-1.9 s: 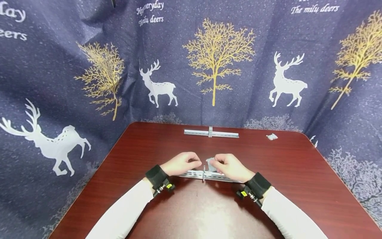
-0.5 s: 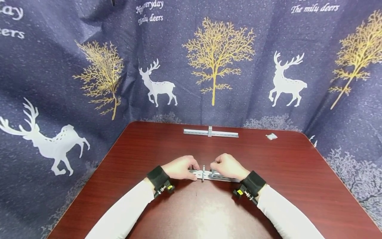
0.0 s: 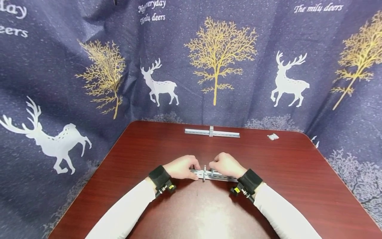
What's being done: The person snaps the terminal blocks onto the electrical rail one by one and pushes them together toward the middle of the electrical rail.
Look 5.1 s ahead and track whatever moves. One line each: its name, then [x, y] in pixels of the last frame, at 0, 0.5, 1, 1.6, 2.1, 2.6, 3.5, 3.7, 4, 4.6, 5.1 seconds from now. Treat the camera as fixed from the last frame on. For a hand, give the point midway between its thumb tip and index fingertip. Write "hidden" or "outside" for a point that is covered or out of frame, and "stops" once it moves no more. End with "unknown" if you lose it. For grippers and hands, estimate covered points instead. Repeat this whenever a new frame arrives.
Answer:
right hand: [215, 168] [214, 168] [212, 172] [212, 172] [212, 173] [212, 173] [212, 174] [212, 174] [213, 174] [217, 167] [228, 158]

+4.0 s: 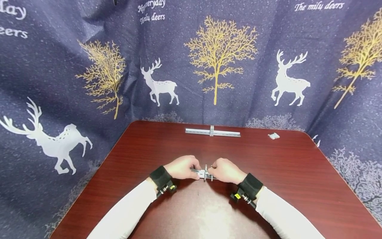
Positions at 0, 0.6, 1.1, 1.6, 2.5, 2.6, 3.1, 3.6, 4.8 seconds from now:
right hand: [213, 174] [218, 166] [229, 158] [241, 151] [261, 141] [262, 141] [265, 138] [264, 141] [252, 157]

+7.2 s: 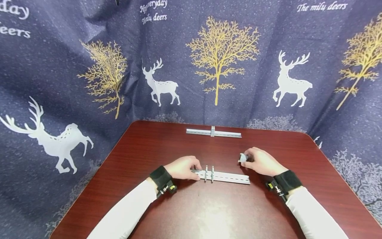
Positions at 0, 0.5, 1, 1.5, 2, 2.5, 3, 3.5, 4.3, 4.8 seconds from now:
gray terminal block: [244, 158] [231, 159] [217, 161] [212, 165] [211, 164] [212, 163] [218, 161] [222, 164] [221, 171] [220, 172]
left hand: [200, 177] [200, 175] [203, 160] [206, 163] [206, 162] [207, 160] [205, 162] [204, 173] [203, 177] [202, 177]
right hand: [243, 160] [230, 160] [216, 164] [211, 168] [210, 164] [214, 167] [221, 164] [224, 166] [223, 170] [223, 172]

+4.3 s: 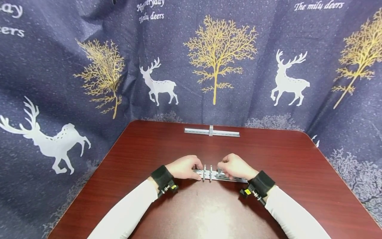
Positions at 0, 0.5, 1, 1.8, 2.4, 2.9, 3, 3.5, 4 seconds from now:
right hand: [222, 170] [221, 171] [219, 172] [218, 175] stops

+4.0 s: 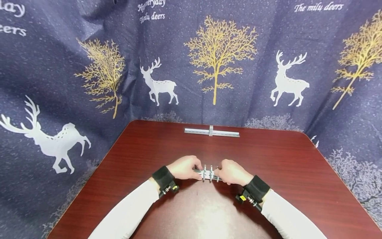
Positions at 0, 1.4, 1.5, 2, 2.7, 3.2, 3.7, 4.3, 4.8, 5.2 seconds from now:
left hand: [201, 177] [205, 177] [205, 176] [205, 177] [208, 179] [208, 179] [206, 177] [185, 175] [177, 175] [176, 175]
right hand: [218, 176] [220, 179] [220, 179] [219, 180] [214, 180] [213, 180] [215, 181] [233, 181] [242, 182] [243, 183]

